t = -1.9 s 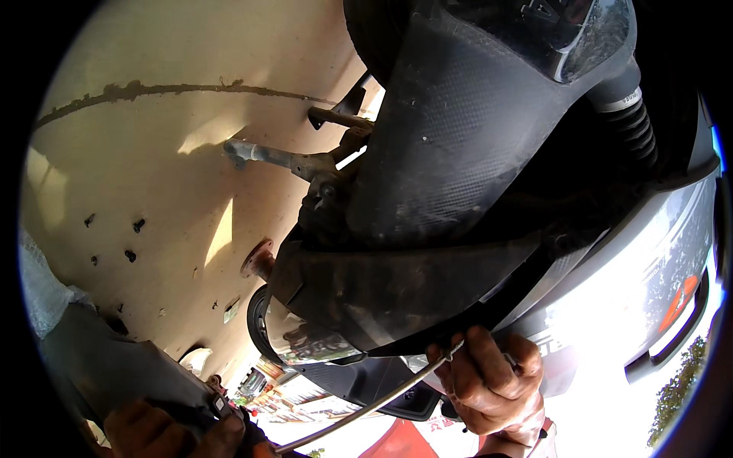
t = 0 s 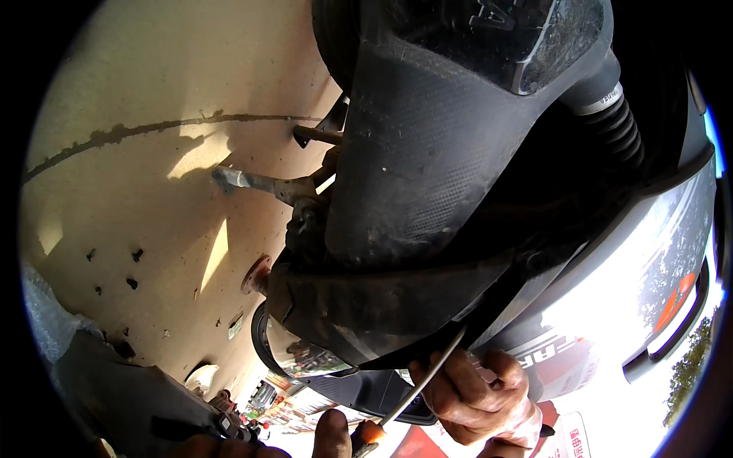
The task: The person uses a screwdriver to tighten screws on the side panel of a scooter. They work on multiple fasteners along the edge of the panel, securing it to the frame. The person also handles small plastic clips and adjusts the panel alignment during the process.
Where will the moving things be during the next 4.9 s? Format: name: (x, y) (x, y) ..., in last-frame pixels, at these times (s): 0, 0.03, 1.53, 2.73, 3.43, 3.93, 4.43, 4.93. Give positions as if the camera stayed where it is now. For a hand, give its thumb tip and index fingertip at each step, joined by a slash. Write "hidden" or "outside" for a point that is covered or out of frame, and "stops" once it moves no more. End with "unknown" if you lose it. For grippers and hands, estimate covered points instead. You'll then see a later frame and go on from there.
orange and black screwdriver: (378, 427) (380, 426) (424, 447) (412, 428) (416, 425) (413, 425) (411, 429) (406, 423)
left hand: outside/(338, 417) outside/(339, 417) outside outside outside outside outside outside
right hand: (437, 377)/(419, 372) (436, 377)/(419, 370) (415, 384)/(413, 359) (432, 378)/(411, 365) (434, 379)/(414, 363) (436, 379)/(413, 362) (428, 388)/(412, 363) (432, 379)/(407, 368)

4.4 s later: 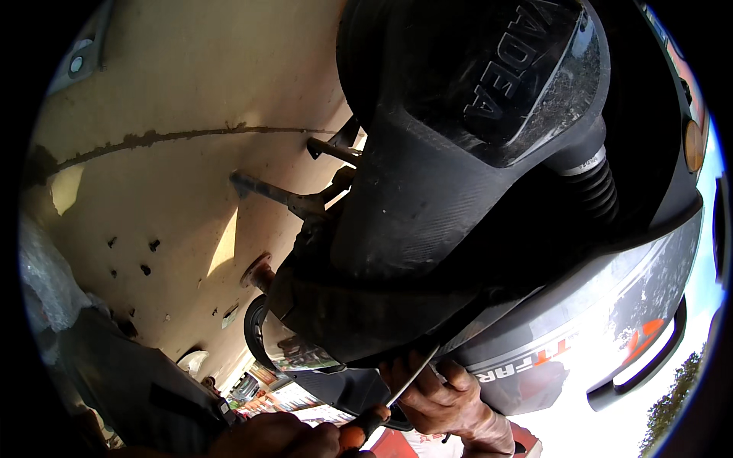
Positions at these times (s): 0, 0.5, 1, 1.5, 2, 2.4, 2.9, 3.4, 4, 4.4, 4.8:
orange and black screwdriver: (384, 410) (381, 405) (378, 399) (382, 405) (383, 408) (384, 405) (385, 402) (383, 399) (382, 406) (381, 403) (395, 396)
left hand: outside/(361, 448) (345, 457)/(352, 432) (327, 452)/(336, 437) (335, 456)/(353, 440) (346, 457)/(372, 445) (339, 454)/(353, 445) (350, 455)/(367, 439) (338, 449)/(351, 427) (329, 457)/(349, 451) (330, 453)/(345, 443) (350, 455)/(381, 425)

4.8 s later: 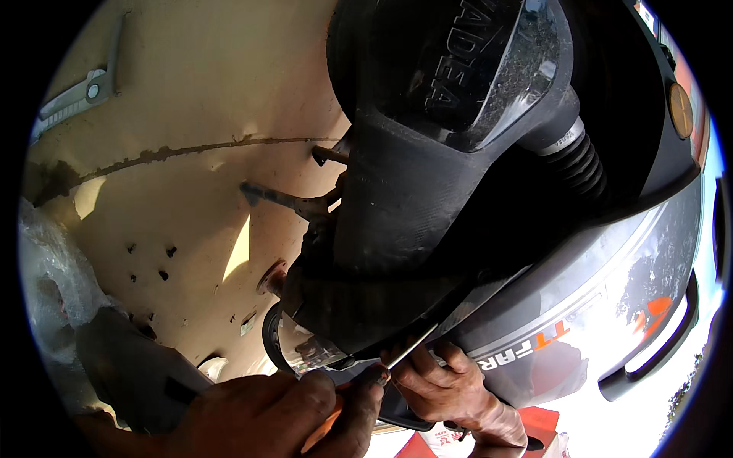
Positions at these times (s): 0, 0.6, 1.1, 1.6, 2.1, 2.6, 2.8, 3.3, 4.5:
orange and black screwdriver: (384, 372) (380, 369) (373, 369) (372, 370) (366, 378) (371, 391) (369, 380) (372, 376) (365, 336)
left hand: (341, 430)/(369, 398) (334, 397)/(345, 398) (330, 400)/(355, 386) (322, 396)/(352, 376) (321, 421)/(314, 400) (318, 445)/(336, 417) (327, 435)/(334, 405) (330, 428)/(348, 404) (330, 377)/(305, 340)
right hand: (409, 373)/(393, 359) (404, 375)/(400, 357) (403, 377)/(398, 359) (403, 374)/(396, 357) (408, 376)/(392, 358) (420, 382)/(398, 359) (411, 386)/(393, 357) (407, 377)/(390, 360) (397, 356)/(385, 346)

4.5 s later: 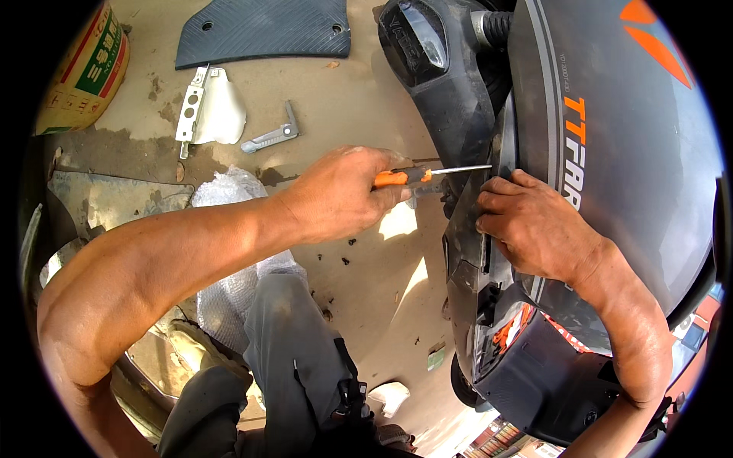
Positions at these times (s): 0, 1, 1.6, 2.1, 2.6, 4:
orange and black screwdriver: (425, 174) (387, 207) (393, 194) (403, 207) (404, 198) (400, 193)
left hand: (402, 195)/(397, 191) (380, 221)/(382, 210) (480, 176)/(462, 165) (495, 146)/(479, 144) (483, 144)/(475, 146) (484, 136)/(479, 139)
right hand: (502, 240)/(489, 232) (350, 330)/(337, 315) (355, 210)/(360, 203) (369, 212)/(393, 227) (387, 240)/(384, 201) (380, 248)/(388, 217)

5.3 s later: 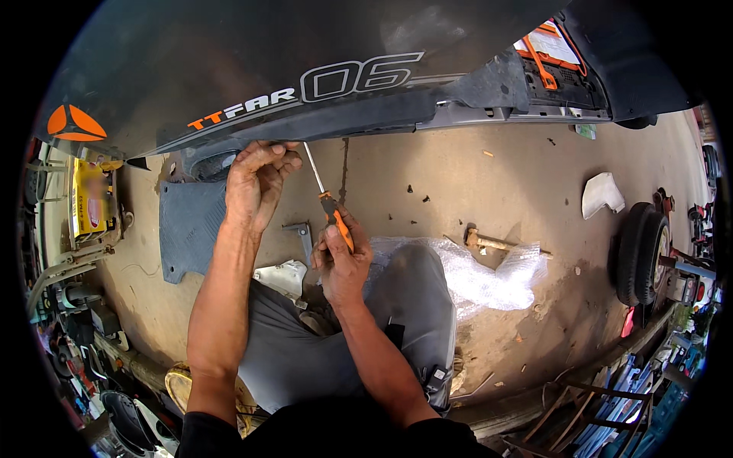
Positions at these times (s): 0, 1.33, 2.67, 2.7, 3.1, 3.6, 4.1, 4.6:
orange and black screwdriver: (325, 198) hidden hidden hidden (395, 237) (368, 196) (363, 198) (327, 205)
left hand: (273, 146)/(280, 145) (309, 139)/(288, 135) (322, 159)/(302, 130) (319, 158)/(298, 129) (306, 158)/(290, 127) (325, 127)/(338, 101) (311, 133)/(307, 112) (283, 153)/(277, 128)
right hand: (332, 226)/(332, 205) (419, 240)/(394, 236) (413, 264)/(387, 258) (414, 264)/(388, 258) (404, 254)/(377, 248) (367, 227)/(366, 194) (377, 212)/(362, 199) (363, 230)/(347, 211)

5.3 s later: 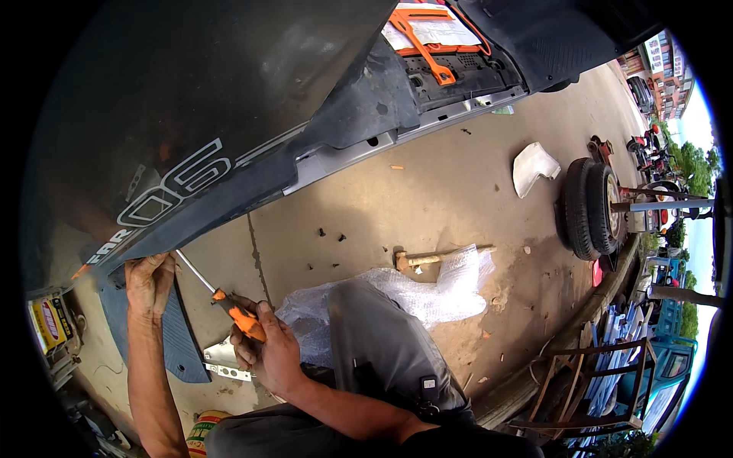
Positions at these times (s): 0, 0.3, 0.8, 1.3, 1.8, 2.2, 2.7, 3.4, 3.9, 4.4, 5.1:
left hand: (159, 248)/(156, 227) (168, 244)/(157, 219) (175, 238)/(162, 209) (167, 238)/(157, 209) (172, 244)/(160, 215) (171, 246)/(160, 215) (170, 244)/(157, 216) (161, 243)/(151, 212) (160, 248)/(157, 239) (164, 233)/(165, 248) (165, 236)/(170, 245)
right hand: (263, 307)/(234, 296) (259, 309)/(249, 289) (261, 308)/(243, 292) (246, 307)/(238, 282) (253, 295)/(229, 287) (230, 324)/(233, 294) (243, 296)/(218, 289) (225, 303)/(209, 288) (237, 299)/(218, 286) (233, 301)/(220, 284) (251, 301)/(229, 285)

